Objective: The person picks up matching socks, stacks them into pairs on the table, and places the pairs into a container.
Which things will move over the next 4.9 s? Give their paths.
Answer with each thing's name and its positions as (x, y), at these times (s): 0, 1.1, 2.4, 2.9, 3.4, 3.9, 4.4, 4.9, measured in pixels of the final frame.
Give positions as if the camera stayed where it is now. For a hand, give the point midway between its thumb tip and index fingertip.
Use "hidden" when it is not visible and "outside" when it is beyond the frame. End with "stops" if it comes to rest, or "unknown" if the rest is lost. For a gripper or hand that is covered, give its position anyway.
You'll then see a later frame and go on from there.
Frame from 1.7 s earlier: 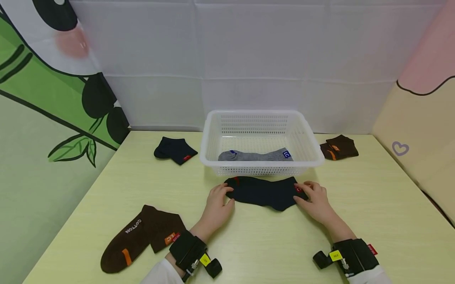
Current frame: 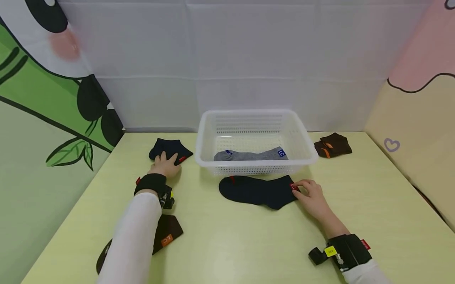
navy sock with red logo: (171, 150) (173, 153) (192, 174) (203, 193) (208, 201) (220, 211) (245, 231) (257, 230)
left hand: (173, 158) (175, 164) (189, 187) (197, 204) (206, 216) (221, 228) (244, 255) (256, 252)

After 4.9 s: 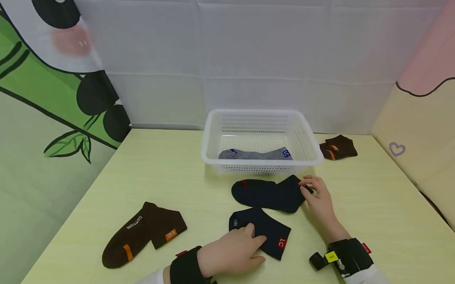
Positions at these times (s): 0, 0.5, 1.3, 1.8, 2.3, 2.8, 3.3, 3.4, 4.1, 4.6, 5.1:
navy sock with red logo: (260, 228) (257, 228) (254, 228) (257, 229) (266, 230) (272, 236) (274, 241) (274, 241) (274, 235) stops
left hand: (259, 250) (240, 232) (232, 231) (232, 232) (234, 220) (232, 228) (242, 224) (240, 226) (236, 226) (233, 223) (229, 222)
right hand: (291, 187) (261, 232) (263, 234) (269, 231) (289, 230) (297, 229) (290, 221) (291, 221) (293, 216) (292, 215) (299, 221)

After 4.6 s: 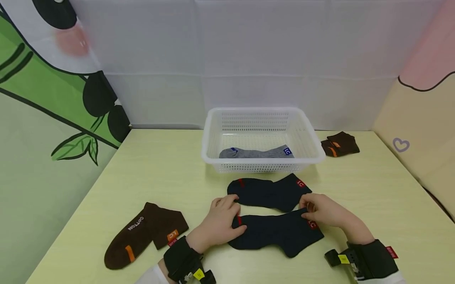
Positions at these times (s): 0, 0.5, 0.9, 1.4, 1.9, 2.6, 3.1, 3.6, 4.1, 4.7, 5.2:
navy sock with red logo: (276, 233) (274, 231) (274, 228) (273, 204) (269, 192) stops
left hand: (235, 222) (231, 221) (231, 220) (227, 195) (224, 190) (226, 184) (224, 183) (223, 187) (223, 188) (222, 185) (225, 183)
right hand: (293, 213) (301, 219) (301, 213) (296, 191) (298, 179) (292, 186) (293, 186) (293, 192) (297, 187) (297, 184) (294, 184)

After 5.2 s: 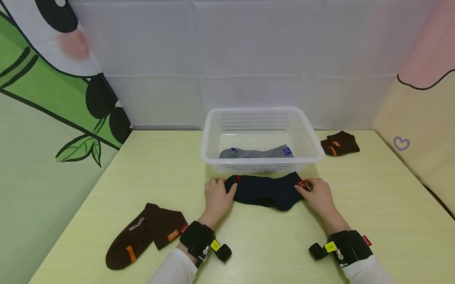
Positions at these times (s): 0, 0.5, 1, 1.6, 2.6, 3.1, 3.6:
navy sock with red logo: (267, 190) (267, 192) (266, 191) (268, 189) (271, 177) (267, 147) hidden
left hand: (225, 183) (227, 185) (227, 176) (219, 173) (220, 159) (222, 139) unknown
right hand: (294, 184) (291, 186) (290, 180) (290, 176) (298, 158) (288, 133) unknown

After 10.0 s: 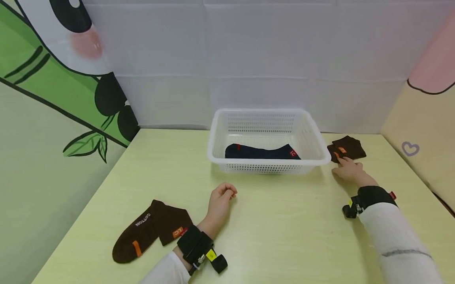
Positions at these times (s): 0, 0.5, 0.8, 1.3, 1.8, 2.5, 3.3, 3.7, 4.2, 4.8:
brown sock with orange stripe: (347, 149) (347, 155) (345, 159) (339, 166) (337, 168) (333, 177) (317, 191) (307, 193) (295, 192) (284, 193)
right hand: (329, 164) (328, 170) (328, 174) (325, 182) (329, 175) (323, 187) (303, 202) (295, 204) (282, 204) (272, 204)

